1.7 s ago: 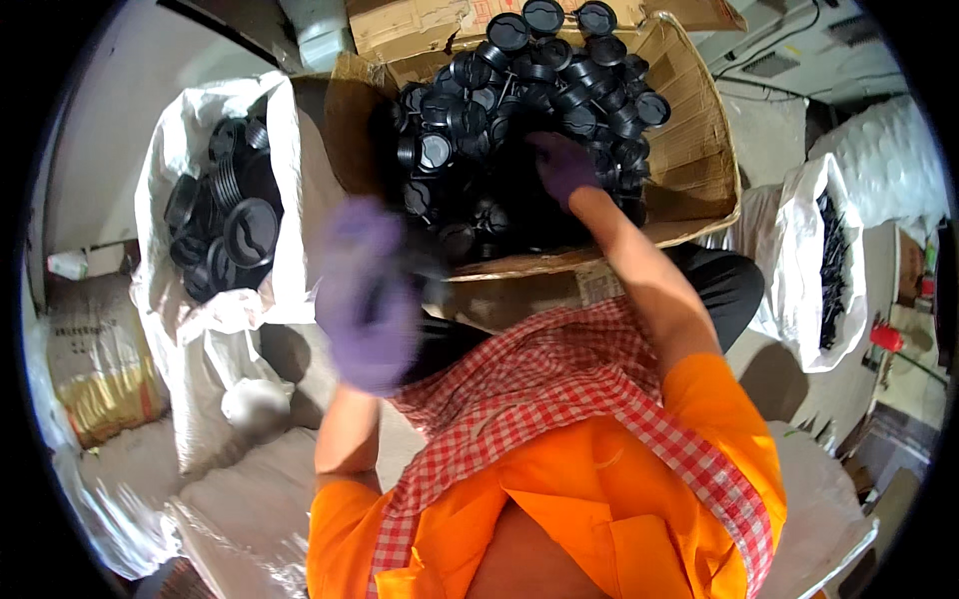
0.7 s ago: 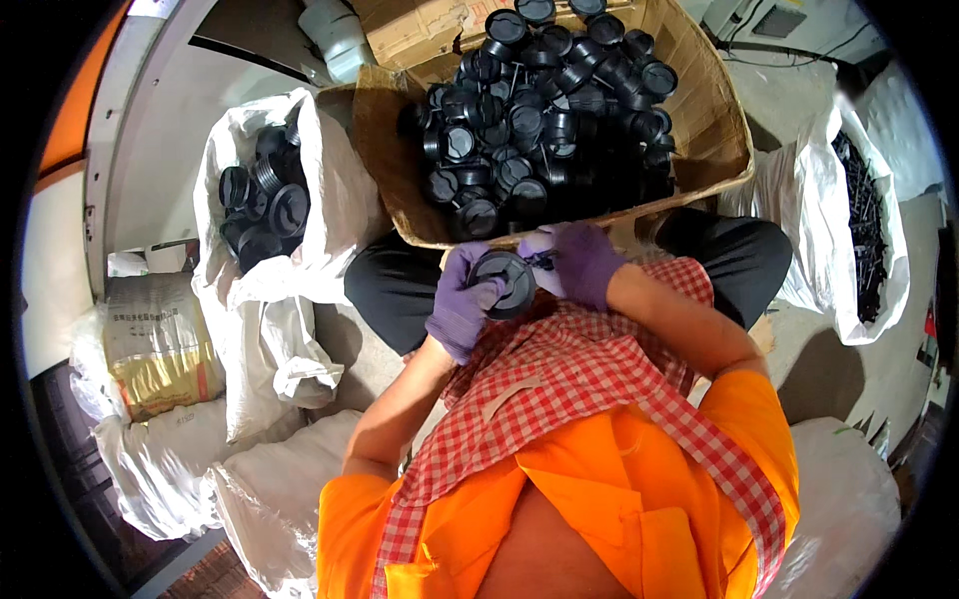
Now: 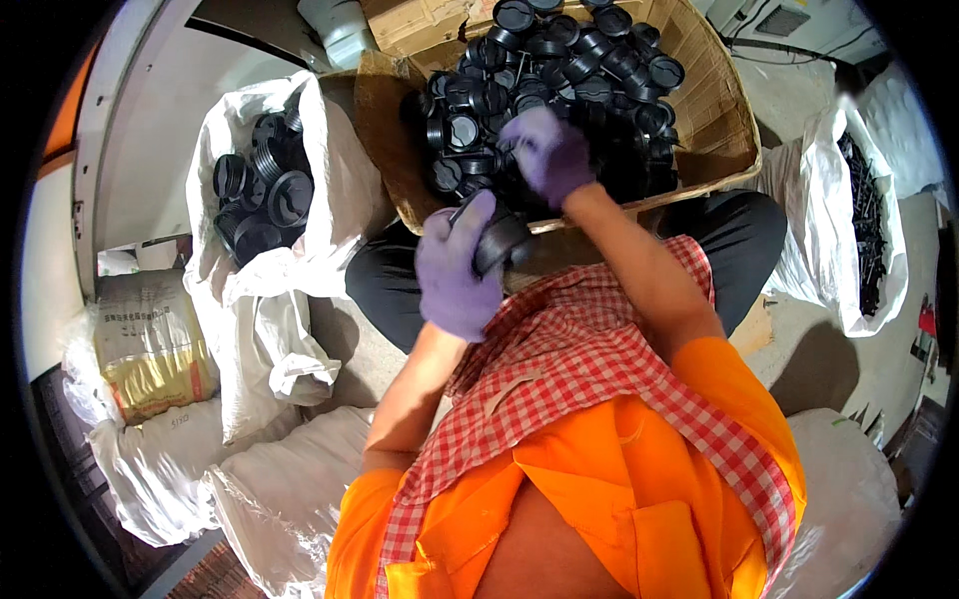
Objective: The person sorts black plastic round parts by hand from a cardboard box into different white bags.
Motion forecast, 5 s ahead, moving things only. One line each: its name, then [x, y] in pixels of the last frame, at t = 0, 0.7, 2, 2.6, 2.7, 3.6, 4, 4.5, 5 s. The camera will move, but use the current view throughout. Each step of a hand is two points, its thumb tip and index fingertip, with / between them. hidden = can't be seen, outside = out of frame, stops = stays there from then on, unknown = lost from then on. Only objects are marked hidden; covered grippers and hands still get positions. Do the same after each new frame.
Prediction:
white woven sack of black lids: [274, 192] [274, 192] [274, 192] [274, 192] [274, 192] [274, 192] [274, 192] [274, 192] [252, 194]
stack of black plastic lids: [499, 240] [458, 205] [241, 205] hidden hidden hidden hidden hidden hidden
stack of black plastic lids: hidden hidden hidden [441, 203] [451, 213] [535, 252] [241, 232] [228, 210] [220, 221]
bunch of black plastic sprues: [512, 145] [502, 179] hidden [569, 217] [562, 214] [556, 154] [882, 170] hidden hidden
left hand: [481, 251]/[482, 199] [429, 210]/[403, 175] [238, 225]/[199, 204] [443, 217]/[452, 179] [447, 223]/[457, 189] [519, 260]/[538, 215] [236, 233]/[209, 208] [252, 227]/[217, 198] [296, 204]/[291, 192]
right hand: [520, 144]/[510, 134] [491, 189]/[484, 181] [583, 109]/[589, 112] [525, 206]/[515, 179] [529, 204]/[523, 167] [557, 152]/[546, 135] [868, 166]/[890, 166] [885, 181]/[894, 175] [707, 109]/[704, 102]

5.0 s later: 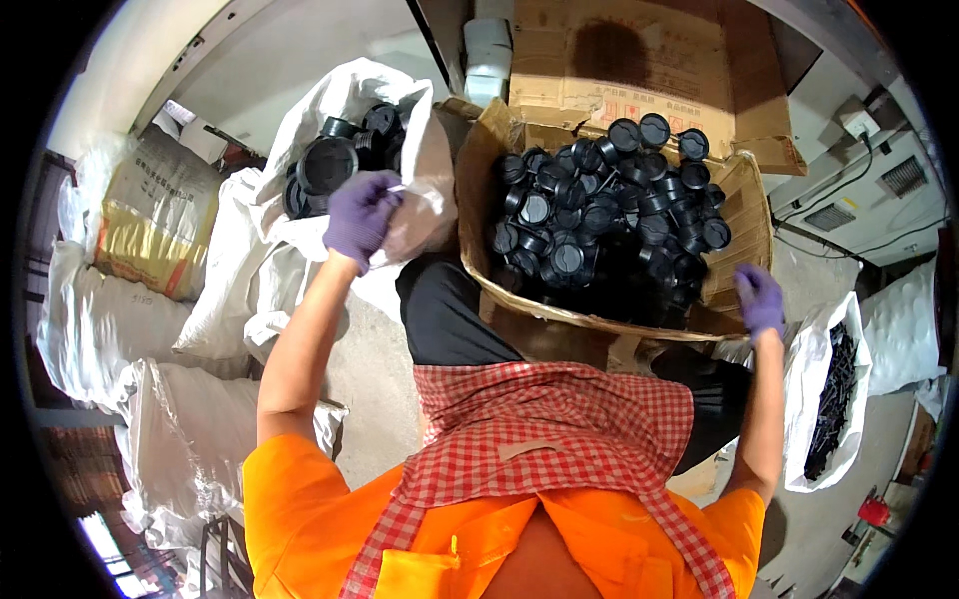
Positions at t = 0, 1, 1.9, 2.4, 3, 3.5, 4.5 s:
white woven sack of black lids: [360, 162] [330, 179] [361, 165] [379, 173] stops
stack of black plastic lids: hidden hidden hidden hidden [592, 221] [592, 247] [565, 203]
left hand: [399, 195]/[401, 183] [202, 201]/[204, 201] [415, 227]/[415, 197] [555, 272]/[564, 254] [593, 219]/[593, 207] [579, 227]/[580, 222] [566, 200]/[575, 193]
right hand: [738, 275]/[738, 269] [372, 85]/[392, 60] [597, 281]/[606, 254] [620, 292]/[620, 280] [659, 268]/[664, 260] [648, 287]/[662, 249] [617, 244]/[625, 214]

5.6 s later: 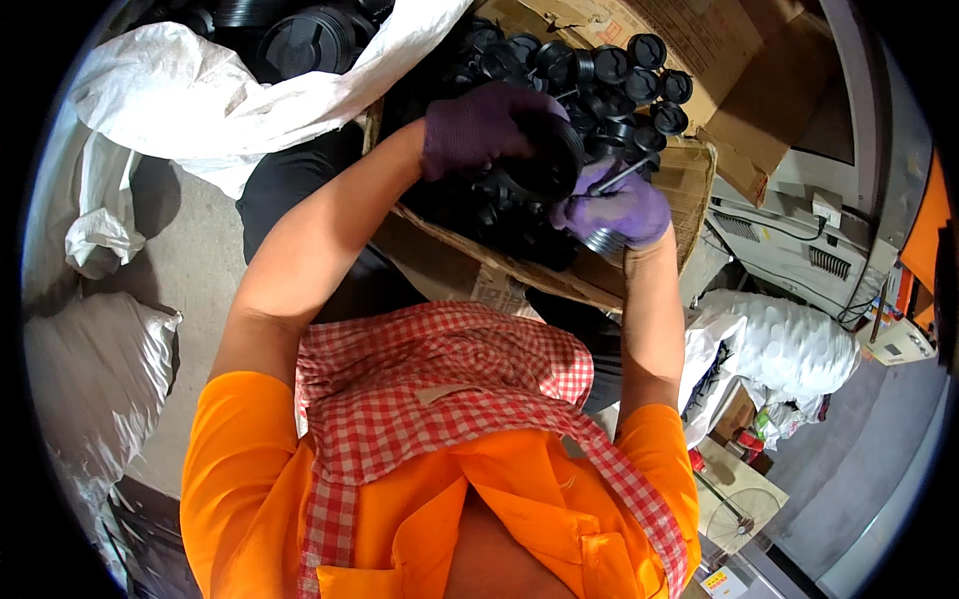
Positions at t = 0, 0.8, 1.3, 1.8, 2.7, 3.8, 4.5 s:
stack of black plastic lids: [542, 154] [542, 111] [531, 106] hidden hidden hidden hidden
stack of black plastic lids: hidden hidden [511, 184] [588, 244] [435, 269] hidden hidden
left hand: [546, 154]/[565, 134] [526, 110]/[525, 73] [530, 107]/[530, 70] unknown
right hand: [575, 216]/[574, 219] [511, 202]/[503, 192] [526, 172]/[531, 173] [605, 230]/[615, 235] [443, 291]/[452, 260] [462, 170]/[464, 172] [503, 199]/[502, 186]

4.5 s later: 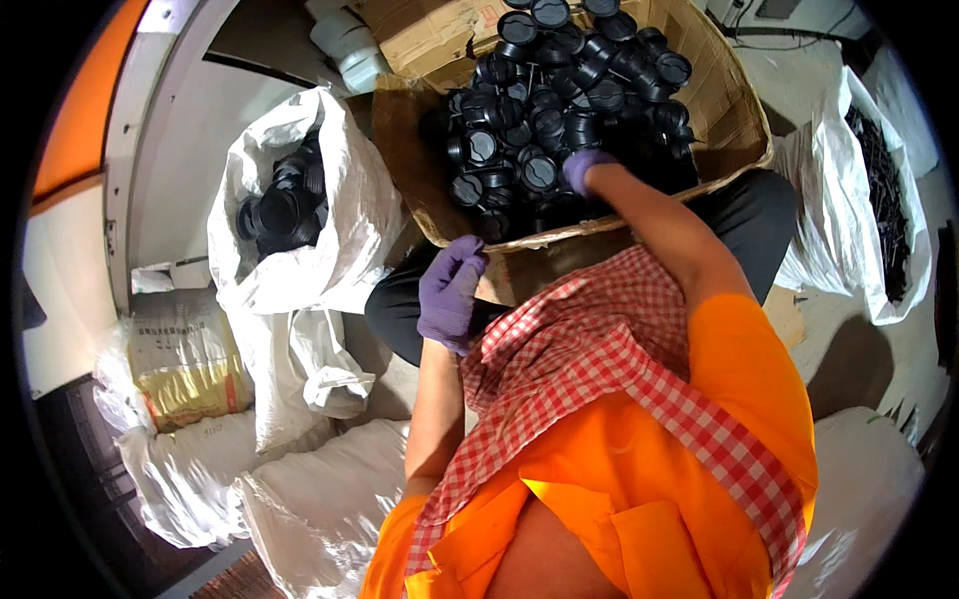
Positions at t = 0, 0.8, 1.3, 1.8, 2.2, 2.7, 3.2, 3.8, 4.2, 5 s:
stack of black plastic lids: hidden [504, 258] [512, 300] [507, 293] [456, 330] [354, 242] [283, 213] stops
stack of black plastic lids: hidden hidden hidden hidden hidden hidden hidden [510, 284] [501, 292] [487, 269]
left hand: [479, 260]/[477, 242] [513, 271]/[481, 245] [508, 305]/[494, 275] [557, 303]/[546, 257] [517, 316]/[514, 273] [363, 237]/[344, 215] [451, 234]/[428, 200] [504, 274]/[521, 252] [487, 270]/[504, 250] [493, 271]/[485, 232]
right hand: [579, 185]/[576, 177] [544, 287]/[543, 245] [546, 280]/[544, 271] [503, 257]/[498, 241] [471, 285]/[461, 280] [500, 124]/[496, 108] [541, 150]/[554, 147] [543, 268]/[504, 228] [537, 283]/[526, 264] [489, 221]/[470, 208]

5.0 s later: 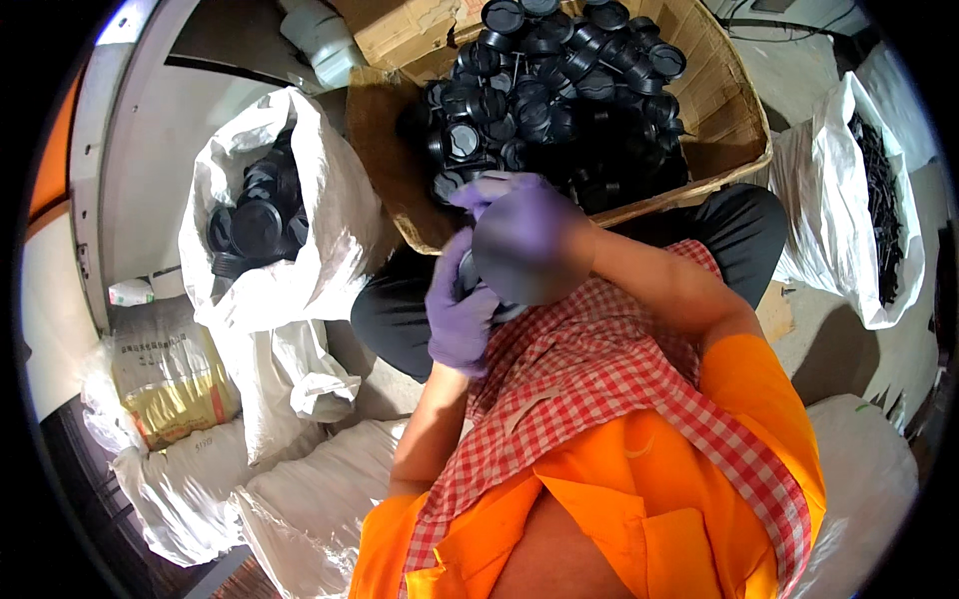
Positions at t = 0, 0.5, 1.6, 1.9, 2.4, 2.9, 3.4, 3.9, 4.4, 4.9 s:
stack of black plastic lids: [482, 282] [259, 231] hidden hidden hidden hidden hidden hidden hidden hidden
stack of black plastic lids: hidden hidden [457, 271] [454, 288] [445, 278] [197, 255] [220, 231] stops
stack of black plastic lids: hidden hidden hidden hidden hidden hidden [411, 161] [485, 287] [480, 305] [461, 303]
left hand: [489, 283]/[480, 242] [304, 279]/[246, 258] [455, 279]/[456, 246] [457, 298]/[448, 273] [479, 293]/[464, 253] [211, 258]/[178, 241] [334, 246]/[326, 219] [472, 282]/[475, 248] [483, 310]/[482, 274] [495, 312]/[467, 267]
right hand: [481, 227]/[461, 213] [470, 226]/[479, 219] [506, 277]/[490, 242] [502, 298]/[505, 286] [454, 229]/[439, 228] [459, 144]/[457, 139] [437, 180]/[432, 177] [528, 266]/[500, 237] [526, 303]/[520, 281] [501, 267]/[497, 265]

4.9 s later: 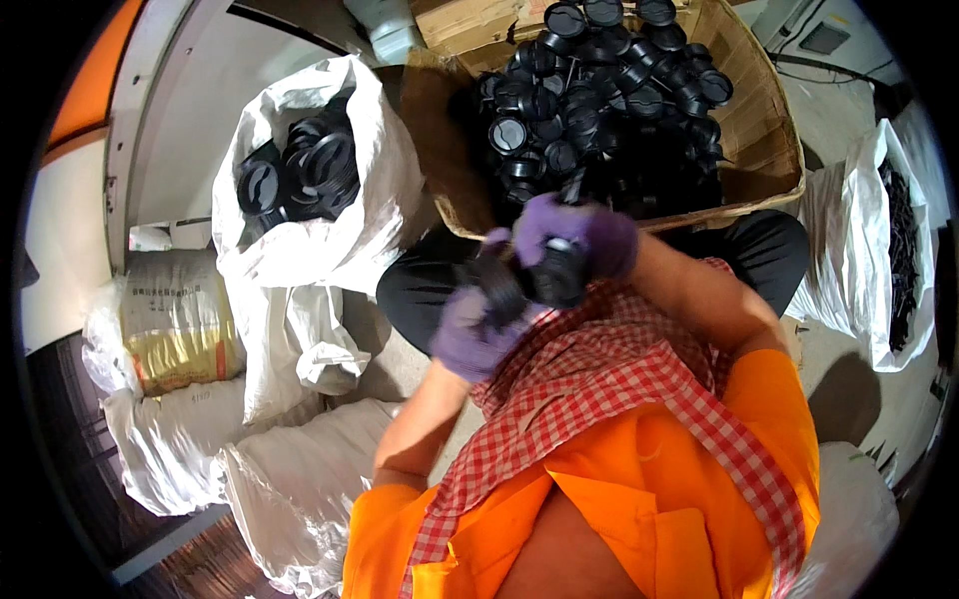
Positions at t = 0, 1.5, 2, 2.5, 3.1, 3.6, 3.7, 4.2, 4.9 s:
stack of black plastic lids: hidden [492, 202] [518, 270] [459, 296] [339, 215] [325, 141] [325, 141] hidden hidden
stack of black plastic lids: hidden hidden hidden hidden hidden hidden hidden [531, 248] [531, 335]
left hand: [526, 299]/[505, 251] [513, 203]/[523, 190] [521, 271]/[535, 256] [497, 308]/[503, 277] [363, 228]/[334, 198] [367, 216]/[329, 189] [458, 225]/[434, 192] [531, 245]/[539, 214] [509, 340]/[539, 305]
right hand: [539, 254]/[535, 253] [531, 248]/[520, 238] [576, 278]/[548, 246] [599, 310]/[589, 310] [533, 155]/[533, 148] [532, 191]/[529, 170] [541, 172]/[541, 149] [596, 185]/[585, 161] [580, 343]/[574, 329]

